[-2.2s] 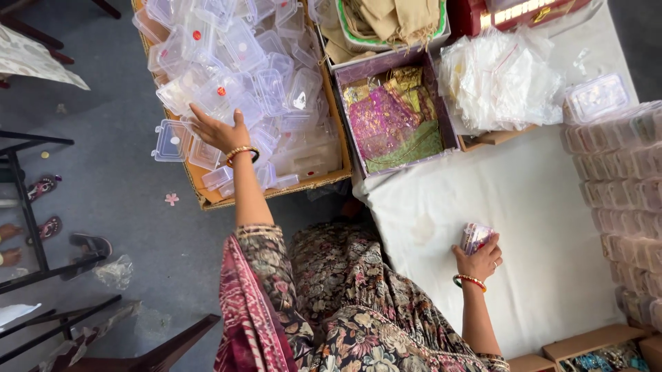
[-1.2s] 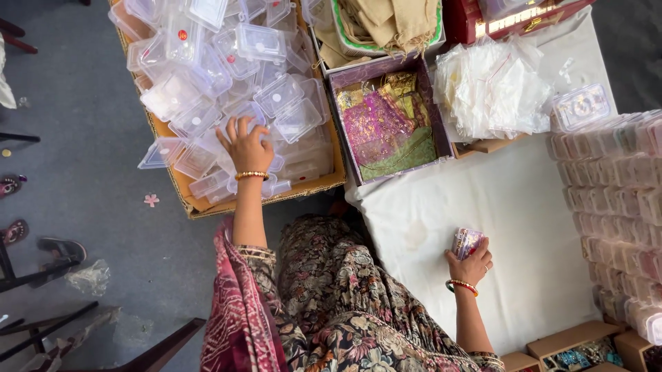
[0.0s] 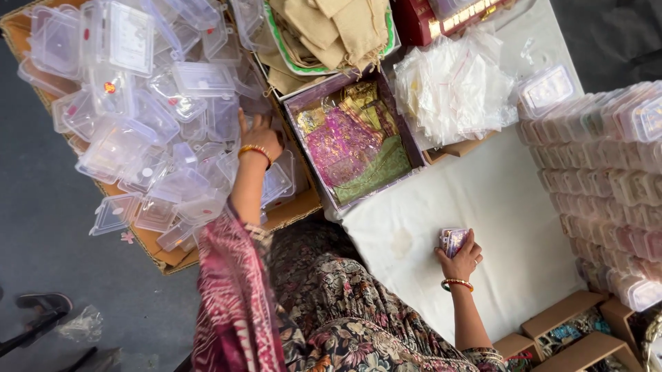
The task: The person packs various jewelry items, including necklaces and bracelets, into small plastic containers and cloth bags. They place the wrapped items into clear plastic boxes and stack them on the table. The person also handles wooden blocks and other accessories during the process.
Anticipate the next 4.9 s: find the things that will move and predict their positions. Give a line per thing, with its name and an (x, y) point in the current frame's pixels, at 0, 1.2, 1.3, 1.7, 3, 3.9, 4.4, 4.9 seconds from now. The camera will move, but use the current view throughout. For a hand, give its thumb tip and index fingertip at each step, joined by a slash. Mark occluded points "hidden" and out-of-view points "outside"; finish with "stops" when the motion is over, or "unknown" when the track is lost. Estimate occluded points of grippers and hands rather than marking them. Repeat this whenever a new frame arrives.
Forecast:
small clear plastic box with purple contents: (453, 242) (447, 243) (447, 244) (445, 241) (449, 243) (450, 247) (446, 258) (443, 258)
clear plastic lid with red sticker: hidden hidden hidden hidden (450, 241) (453, 247) (448, 257) (443, 257)
left hand: (278, 143)/(270, 144) (297, 197)/(302, 192) (291, 192)/(298, 184) (277, 181)/(282, 176) (430, 238)/(458, 236) (437, 236)/(454, 238) (431, 253)/(453, 244) (426, 254)/(458, 254)
right hand: (436, 252)/(473, 230) (426, 250)/(466, 233) (426, 250)/(466, 233) (425, 250)/(465, 232) (433, 255)/(455, 244) (437, 258)/(458, 249) (433, 265)/(454, 256) (427, 267)/(458, 254)

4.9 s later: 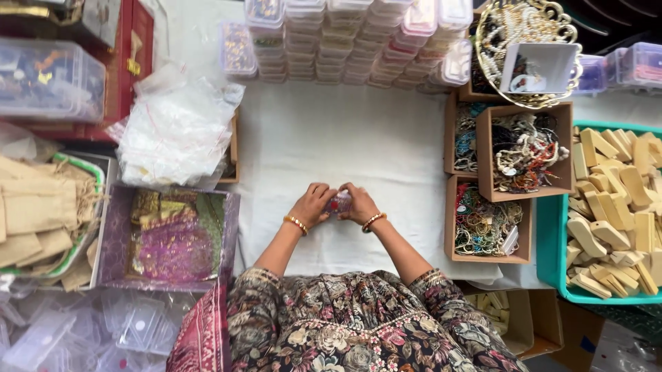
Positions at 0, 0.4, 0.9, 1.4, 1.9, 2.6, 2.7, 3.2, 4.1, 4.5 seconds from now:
small clear plastic box with purple contents: (337, 204) (419, 149) (470, 73) (490, 49) outside outside outside outside outside outside
clear plastic lid with red sticker: (336, 204) (420, 147) (473, 69) (495, 45) outside outside stops
left hand: (327, 217)/(336, 191) (331, 212)/(323, 175) (332, 218)/(325, 180) (332, 219)/(327, 180) (333, 217)/(328, 177) (332, 216)/(327, 176) (332, 215)/(327, 176) (332, 214)/(326, 176) (316, 217)/(310, 178) (316, 221)/(312, 189)
right hand: (340, 221)/(341, 188) (414, 162)/(428, 150) (457, 82)/(471, 78) (477, 71)/(494, 60) (436, 14)/(454, 6) (423, 27)/outside (423, 24)/outside (431, 34)/outside (481, 218)/(481, 214) (508, 180)/(508, 179)

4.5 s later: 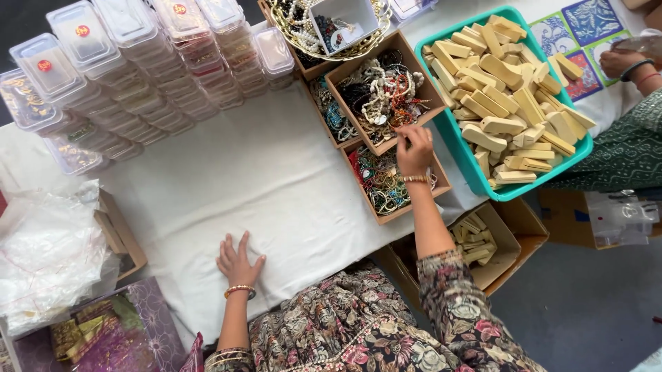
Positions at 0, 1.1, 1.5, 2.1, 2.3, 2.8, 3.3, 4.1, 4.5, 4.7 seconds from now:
black multi-strand bead necklace: (354, 95) (367, 78) (315, 142) (265, 226) (274, 237) (273, 230) (270, 233) (254, 236) (283, 239) (293, 242)
left hand: (265, 257)/(245, 231) (292, 225)/(273, 202) (300, 219)/(302, 211) (226, 234)/(235, 227) (246, 227)/(252, 220) (247, 238)/(268, 233) (269, 234)/(278, 226) (246, 238)/(254, 229) (273, 235)/(284, 229) (280, 235)/(292, 231)
right hand: (399, 131)/(398, 131) (386, 62)/(387, 53) (327, 128)/(325, 119) (284, 241)/(279, 235) (292, 251)/(279, 240) (285, 226)/(279, 228) (279, 246)/(278, 245) (278, 250)/(270, 244) (277, 249)/(266, 211) (285, 246)/(261, 231)

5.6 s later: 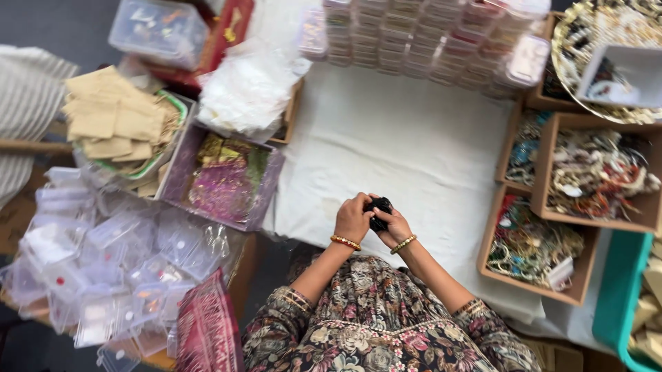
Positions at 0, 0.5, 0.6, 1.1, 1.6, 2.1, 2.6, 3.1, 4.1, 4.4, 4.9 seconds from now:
black multi-strand bead necklace: (379, 213) (381, 207) (381, 207) (386, 212) (384, 217) (390, 218) (416, 225) (411, 225) (408, 224) (401, 208) (411, 205)
small clear zip bag: hidden hidden hidden hidden (270, 46) (333, 24) (406, 184) (399, 178) (389, 172) stops
left hand: (372, 212)/(367, 201) (310, 160)/(308, 149) (278, 128)/(279, 123) (260, 64)/(261, 53) (272, 44)/(272, 43) (320, 33)/(320, 36) (402, 169)/(411, 160) (379, 198)/(385, 196) (388, 202)/(386, 198) stops
right hand: (375, 208)/(370, 196) (377, 202)/(377, 190) (377, 203)/(379, 190) (384, 207)/(386, 198) (383, 210)/(387, 202) (389, 212)/(393, 204) (415, 219)/(420, 211) (410, 219)/(413, 212) (408, 219)/(410, 211) (400, 201)/(404, 193) (411, 199)/(417, 191)

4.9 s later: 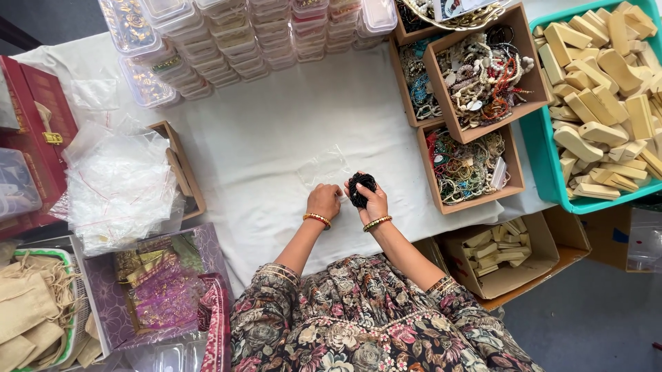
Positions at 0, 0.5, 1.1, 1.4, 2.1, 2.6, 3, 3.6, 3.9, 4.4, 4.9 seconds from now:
black multi-strand bead necklace: (361, 189) (351, 193) (344, 196) (342, 193) (341, 186) (339, 180) (330, 175) (335, 182) (338, 173) (336, 185) (338, 189)
small clear zip bag: (326, 172) (324, 172) (317, 165) (313, 164) (319, 161) (322, 166) (327, 170) (334, 179) (338, 173) (337, 187) (338, 189)
left hand: (336, 196)/(339, 195) (337, 196)/(336, 194) (335, 186)/(337, 183) (336, 185)/(339, 182) (335, 187)/(346, 174) (338, 188)/(351, 173) (340, 200)/(342, 177) (319, 204)/(325, 197) (320, 177)/(318, 174) (328, 199)/(327, 198) (343, 203)/(343, 182)
right hand: (357, 185)/(358, 173) (346, 190)/(346, 179) (340, 194)/(338, 187) (338, 190)/(336, 185) (341, 183)/(338, 174) (339, 189)/(334, 177) (350, 188)/(348, 176) (356, 185)/(353, 183) (357, 167)/(356, 163) (359, 191)/(362, 192) (352, 182)/(357, 178)

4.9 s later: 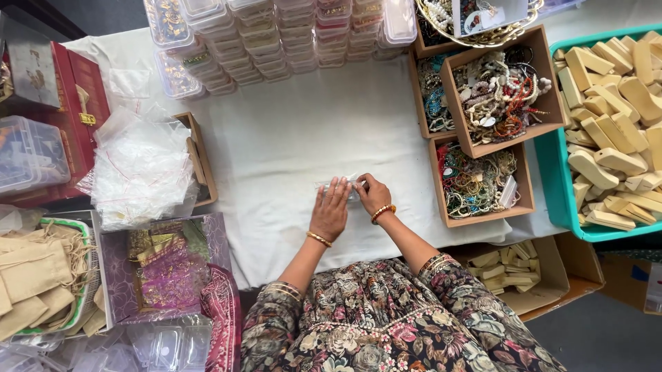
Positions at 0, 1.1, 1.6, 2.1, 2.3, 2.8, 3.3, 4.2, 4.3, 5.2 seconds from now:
black multi-strand bead necklace: (339, 190) (340, 197) (339, 190) (357, 196) (361, 200) (363, 201) (359, 196) (359, 192) stops
small clear zip bag: (339, 190) (340, 195) (339, 189) (353, 193) (359, 193) (361, 195) (358, 187) stops
left hand: (342, 204)/(344, 182) (346, 207)/(334, 177) (336, 203)/(331, 175) (354, 199)/(350, 191) (354, 191)/(356, 187) (344, 177)/(356, 182) (353, 182)/(353, 177) (353, 198)/(353, 188) (354, 196)/(350, 189) (352, 182)/(348, 177)
right hand: (354, 185)/(359, 181) (340, 219)/(340, 183) (347, 195)/(350, 178) (350, 186)/(351, 182) (353, 187)/(351, 174) (354, 187)/(352, 182) (359, 190)/(365, 159) (363, 196)/(363, 188) (361, 195)/(363, 185) (359, 192)/(357, 182)

